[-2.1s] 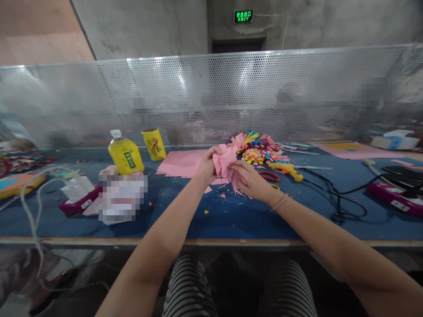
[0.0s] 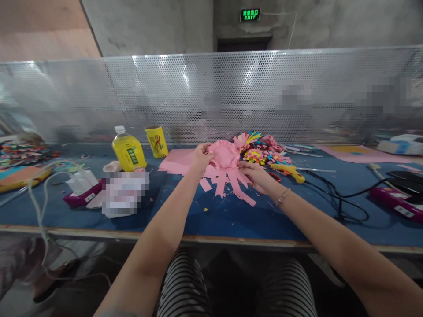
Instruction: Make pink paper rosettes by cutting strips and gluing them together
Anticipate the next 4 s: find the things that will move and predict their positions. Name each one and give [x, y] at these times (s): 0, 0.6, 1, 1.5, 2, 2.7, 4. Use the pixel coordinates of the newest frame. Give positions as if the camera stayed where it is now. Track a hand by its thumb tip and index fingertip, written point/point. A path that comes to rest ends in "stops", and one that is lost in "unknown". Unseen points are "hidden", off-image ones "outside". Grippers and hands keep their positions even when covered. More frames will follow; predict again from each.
pink paper rosette with tails: [224, 159] [223, 157] [223, 157] [226, 154] [228, 159] [233, 160] [223, 173]
left hand: [217, 154]/[213, 145] [216, 149]/[212, 148] [216, 149]/[214, 148] [218, 147]/[215, 146] [222, 152]/[218, 150] [227, 156]/[223, 153] [217, 168]/[216, 164]
right hand: [239, 172]/[238, 165] [239, 174]/[237, 167] [239, 171]/[237, 165] [246, 161]/[247, 164] [253, 167]/[249, 157] [241, 171]/[238, 168] [247, 184]/[244, 178]

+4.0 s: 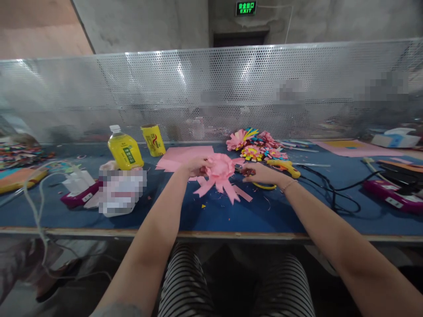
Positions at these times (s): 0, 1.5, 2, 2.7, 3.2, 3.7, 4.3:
pink paper rosette with tails: [219, 170] [217, 182] stops
small pink paper strip: [243, 194] [233, 167] [225, 159] [223, 163] stops
yellow hot glue gun: [284, 166] [284, 166] [271, 158] [254, 148] [249, 150] stops
left hand: [214, 166]/[212, 162] [236, 174]/[229, 175] [226, 163]/[222, 169] [224, 166]/[224, 168] stops
right hand: [244, 180]/[240, 175] [242, 159]/[241, 159] unknown

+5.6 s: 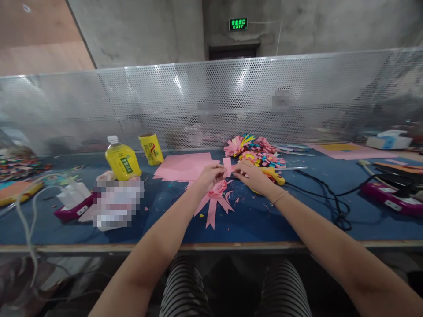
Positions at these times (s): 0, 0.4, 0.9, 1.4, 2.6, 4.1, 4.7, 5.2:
small pink paper strip: [227, 166] [229, 167] [227, 167] [230, 167] [232, 167] [234, 167] stops
left hand: [227, 171]/[225, 169] [228, 172]/[227, 169] [229, 170]/[225, 169] [230, 171]/[228, 170] [229, 172]/[230, 169] [229, 172]/[230, 171] [235, 169]/[230, 169] [237, 171]/[233, 171]
right hand: [234, 174]/[233, 174] [234, 175]/[231, 173] [232, 174]/[230, 175] [232, 170]/[235, 174] [233, 167]/[237, 170] stops

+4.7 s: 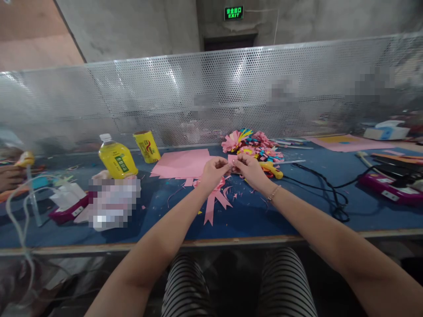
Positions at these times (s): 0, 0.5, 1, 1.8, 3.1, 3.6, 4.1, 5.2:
small pink paper strip: [232, 160] [234, 162] [235, 162] [235, 162] [222, 159] [222, 162] stops
yellow hot glue gun: [270, 168] [270, 168] [270, 168] [270, 168] [264, 167] [261, 167] [262, 153] [245, 149]
left hand: [232, 165]/[228, 165] [235, 166]/[230, 167] [234, 166]/[231, 167] [235, 166]/[231, 167] [223, 162]/[219, 164] [221, 165]/[218, 166] [221, 165]/[218, 166] [223, 166]/[223, 168]
right hand: [232, 161]/[236, 163] [232, 161]/[236, 164] [232, 161]/[236, 165] [234, 161]/[238, 164] [264, 168]/[271, 170] [267, 169]/[259, 168] [266, 159]/[261, 154] [247, 160]/[253, 152]

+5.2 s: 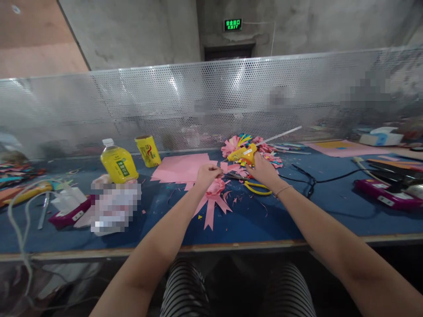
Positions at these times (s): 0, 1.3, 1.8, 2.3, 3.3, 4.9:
small pink paper strip: [223, 167] [221, 166] [220, 164] [225, 162] [231, 164] [235, 165]
yellow hot glue gun: [244, 154] [244, 154] [256, 155] [282, 171] stops
left hand: [223, 170]/[222, 172] [220, 169]/[220, 171] [220, 167]/[219, 167] [225, 167]/[225, 168] [230, 169]/[230, 170] [233, 170]/[231, 171]
right hand: [247, 165]/[252, 157] [249, 163]/[253, 157] [254, 165]/[261, 157] [249, 164]/[250, 165] [235, 164]/[235, 164] [233, 166]/[238, 168]

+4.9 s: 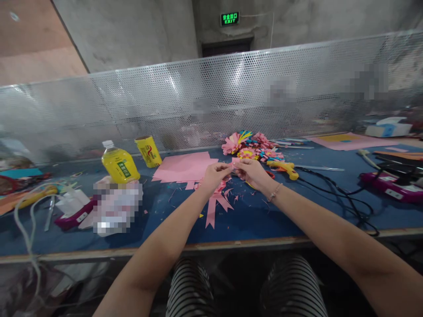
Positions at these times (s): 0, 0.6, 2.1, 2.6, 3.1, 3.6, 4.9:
pink paper rosette with tails: [216, 189] [213, 187] [219, 175] [225, 178] [230, 177] [225, 162] [229, 168]
left hand: [233, 167]/[231, 169] [208, 184]/[206, 179] [211, 169]/[212, 158] [221, 172]/[222, 160] [225, 171]/[226, 170] [217, 168]/[221, 170] [222, 168]/[225, 164]
right hand: [234, 163]/[238, 166] [234, 170]/[237, 170] [240, 168]/[239, 165] [242, 162]/[239, 159] [242, 161]/[237, 158] [244, 165]/[238, 165] [239, 164]/[234, 157]

